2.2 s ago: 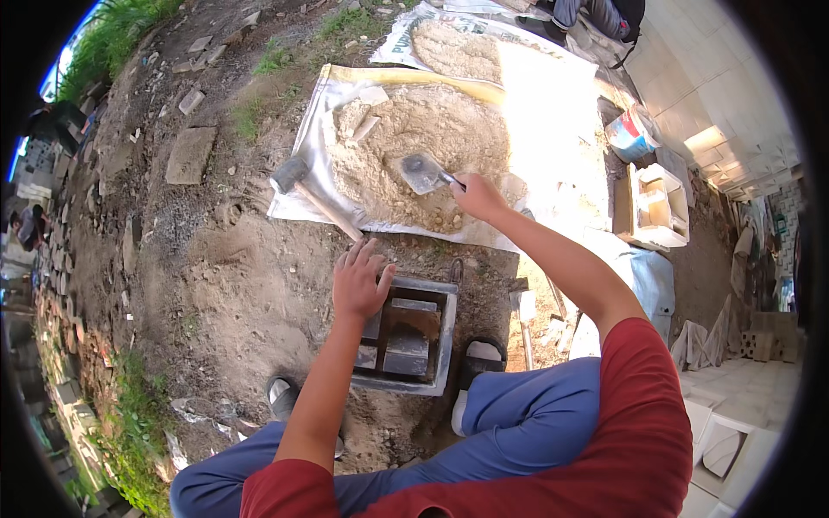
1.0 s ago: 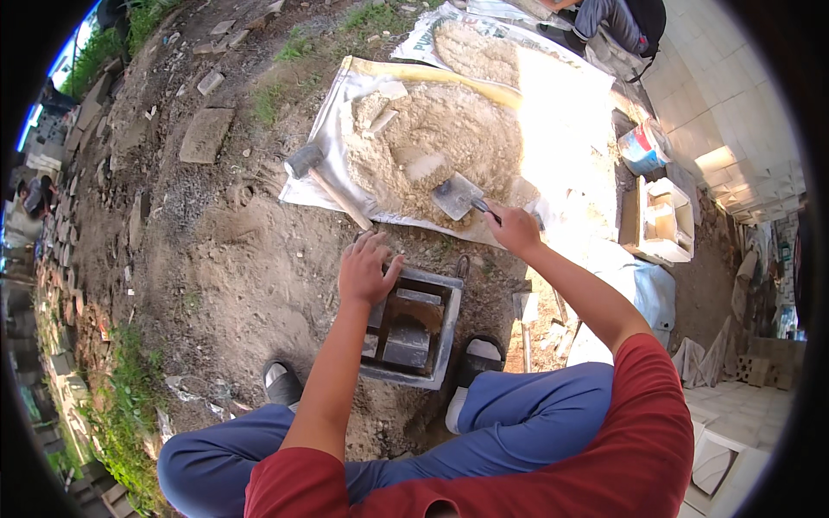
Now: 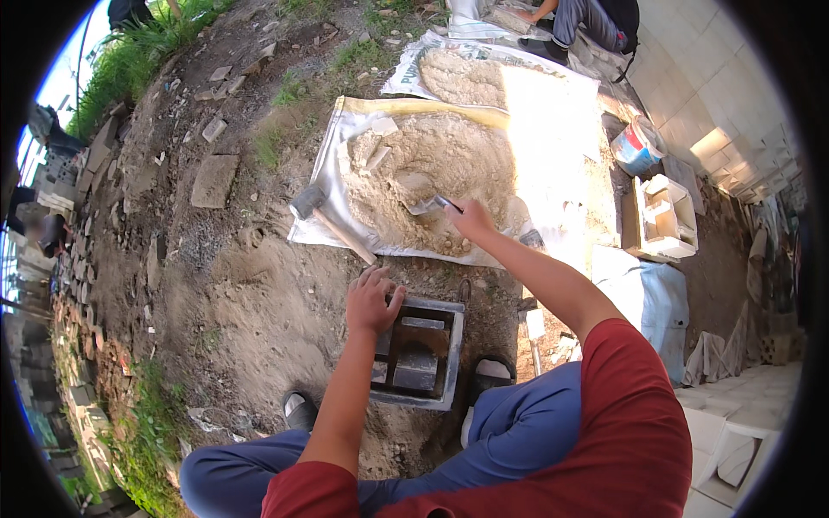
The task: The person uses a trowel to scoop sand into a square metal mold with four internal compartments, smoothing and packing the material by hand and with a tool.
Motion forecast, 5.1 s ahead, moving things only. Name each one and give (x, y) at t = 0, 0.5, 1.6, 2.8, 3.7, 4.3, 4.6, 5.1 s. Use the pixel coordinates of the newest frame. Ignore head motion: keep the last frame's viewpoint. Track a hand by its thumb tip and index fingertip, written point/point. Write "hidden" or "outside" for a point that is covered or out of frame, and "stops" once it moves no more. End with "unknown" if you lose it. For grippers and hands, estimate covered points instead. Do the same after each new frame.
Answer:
square-bladed trowel with dark handle: (427, 203) (452, 210) (483, 237) (448, 217) (459, 216) (457, 208) (460, 178) (471, 205)
left hand: (401, 289)/(391, 290) (422, 320)/(413, 321) (418, 301)/(407, 302) (413, 306)/(405, 307) (418, 304)/(410, 304) (412, 292)/(405, 294) (392, 243)/(390, 239) (372, 225)/(368, 197)
right hand: (447, 209)/(448, 206) (469, 222)/(472, 218) (507, 247)/(512, 245) (465, 234)/(471, 244) (475, 235)/(481, 240) (478, 226)/(483, 230) (499, 196)/(496, 195) (516, 213)/(508, 205)

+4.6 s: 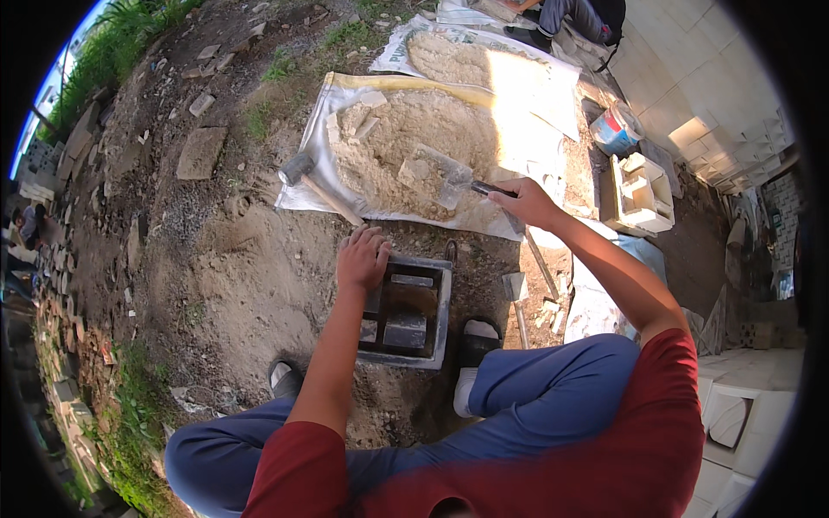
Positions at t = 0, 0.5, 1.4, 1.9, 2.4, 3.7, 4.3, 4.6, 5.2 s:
square-bladed trowel with dark handle: (453, 180) (465, 206) (451, 249) (433, 230) (430, 203) (458, 189) (464, 215) (456, 223) (446, 222)
left hand: (387, 245)/(384, 241) (366, 228)/(362, 199) (413, 266)/(397, 220) (412, 265)/(391, 214) (410, 243)/(375, 198) (417, 233)/(386, 237) (438, 275)/(416, 280) (432, 278)/(411, 284) (402, 311)/(396, 299)
right hand: (492, 197)/(489, 196) (509, 214)/(502, 206) (481, 260)/(480, 258) (455, 234)/(465, 233) (455, 208)/(458, 203) (482, 191)/(498, 191) (488, 216)/(505, 219) (479, 228)/(492, 230) (472, 232)/(475, 235)

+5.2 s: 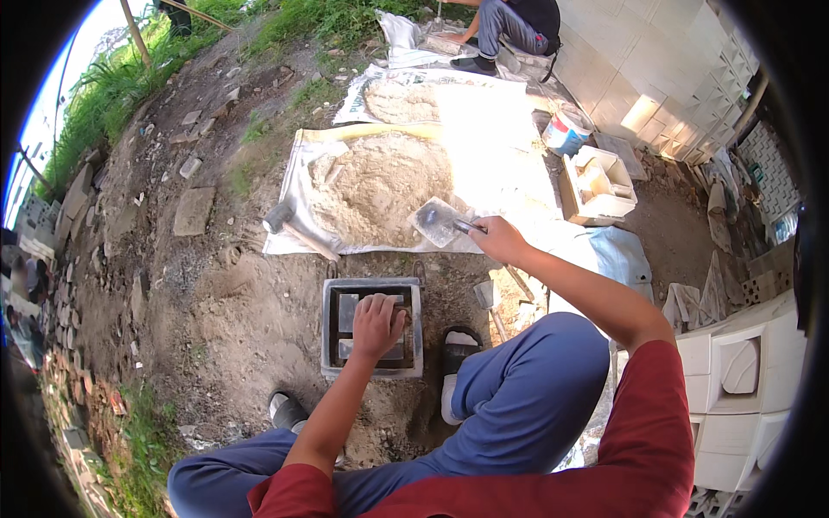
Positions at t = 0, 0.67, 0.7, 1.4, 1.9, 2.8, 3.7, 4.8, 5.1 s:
square-bladed trowel with dark handle: (446, 223) (392, 153) (542, 165) stops
flat metal tamping tool: (516, 277) (516, 277) (516, 277) (463, 193) (498, 201) (528, 245) (567, 280) (588, 298) (580, 269)
left hand: (402, 311)/(396, 299) (385, 290)/(369, 258) (377, 289)/(360, 258) (379, 293)/(353, 259) (389, 279)/(372, 223) (437, 305)/(429, 284) (498, 313)/(486, 297) (526, 333)/(505, 317) (522, 315)/(495, 290)
right hand: (472, 232)/(475, 235) (437, 197)/(437, 180) (439, 201)/(439, 183) (487, 223)/(491, 211) (515, 239)/(516, 224) (537, 205)/(548, 240) (614, 221)/(589, 271) (617, 263)/(586, 287) (588, 232)/(576, 256)

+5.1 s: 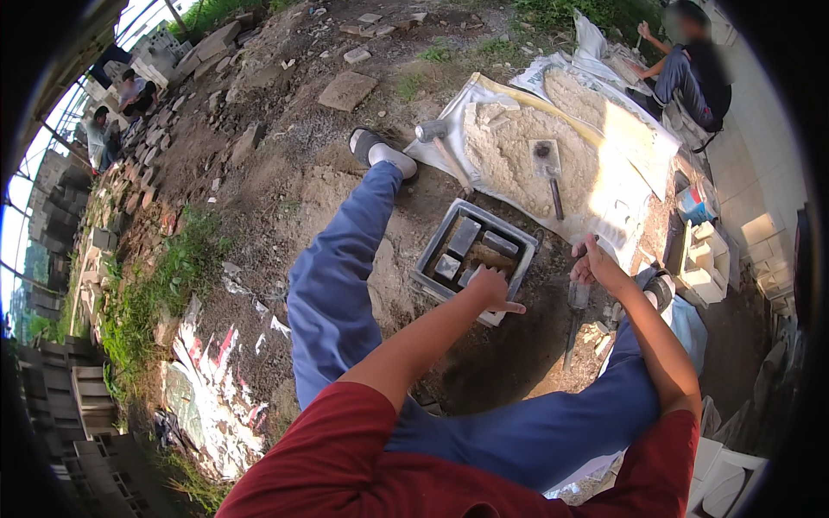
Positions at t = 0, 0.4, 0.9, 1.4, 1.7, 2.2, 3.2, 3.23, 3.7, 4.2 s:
flat metal tamping tool: (580, 269) (555, 226) (549, 216) (545, 225) (547, 224) (542, 221) (542, 219) (542, 219) (540, 221) (535, 221)
left hand: (523, 314)/(496, 290) (484, 302)/(472, 270) (492, 298)/(472, 268) (474, 324)/(464, 296) (478, 317)/(457, 301) (486, 323)/(456, 301) (485, 322)/(462, 301) (486, 320)/(461, 301) (498, 281)/(468, 265) (506, 265)/(477, 250)
right hand: (588, 232)/(577, 256) (555, 206)/(545, 236) (544, 204)/(537, 236) (547, 211)/(538, 239) (548, 212)/(538, 239) (542, 211)/(534, 238) (540, 212)/(533, 238) stops

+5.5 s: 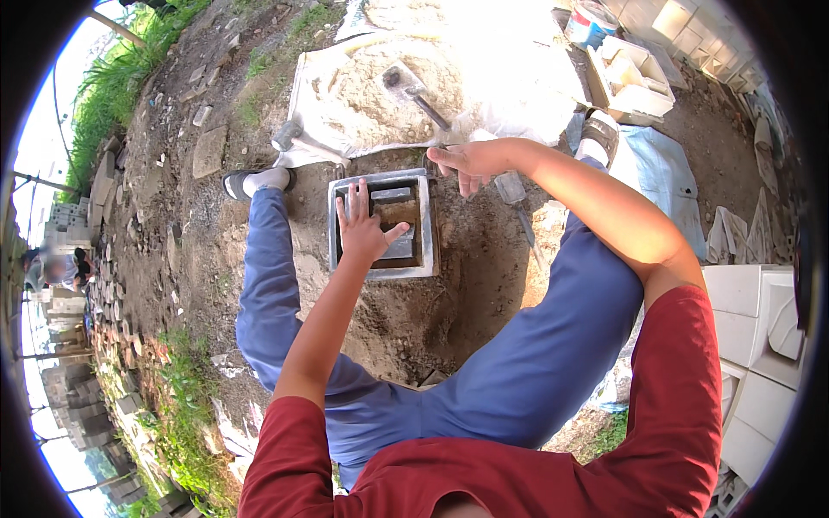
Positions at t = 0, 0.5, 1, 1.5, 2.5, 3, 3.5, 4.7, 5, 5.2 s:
flat metal tamping tool: (439, 154) (436, 156) (452, 140) (452, 152) (479, 165) (470, 157) (476, 159) (474, 162) (479, 159) (484, 163)
left hand: (405, 223)/(376, 218) (407, 225)/(376, 222) (431, 207)/(402, 217) (416, 202)/(404, 182) (379, 211)/(369, 198) (375, 209)/(348, 211) (369, 178)/(358, 196) (362, 221)/(346, 222) (370, 264)/(351, 259) (374, 270)/(354, 266)
right hand: (426, 152)/(449, 173) (424, 153)/(448, 175) (435, 134)/(455, 163) (437, 141)/(458, 166) (504, 136)/(497, 172) (501, 132)/(492, 168) (496, 124)/(491, 162) (472, 125)/(479, 164) (477, 120)/(486, 155) (481, 124)/(491, 157)

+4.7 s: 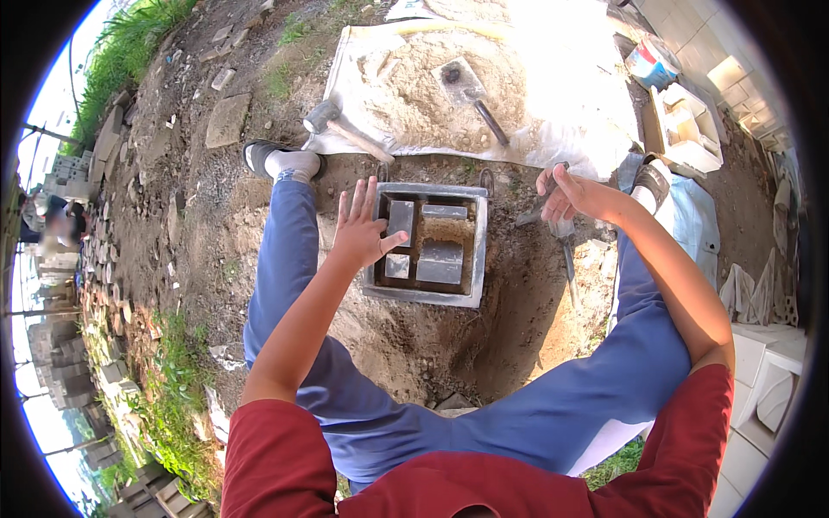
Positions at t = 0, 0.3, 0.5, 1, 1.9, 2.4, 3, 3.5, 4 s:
left hand: (406, 232)/(382, 226) (407, 279)/(382, 267) (412, 287)/(385, 275) (471, 284)/(434, 285) (495, 248)/(452, 241) (503, 239)/(462, 216) (479, 226)/(463, 199) (444, 222)/(415, 203) (460, 262)/(450, 236)
right hand: (556, 159)/(545, 196) (561, 153)/(551, 186) (564, 159)/(555, 188) (544, 175)/(542, 192) (537, 181)/(536, 194) (537, 183)/(535, 197) (536, 173)/(537, 195) (541, 172)/(539, 195) (527, 197)/(540, 203)

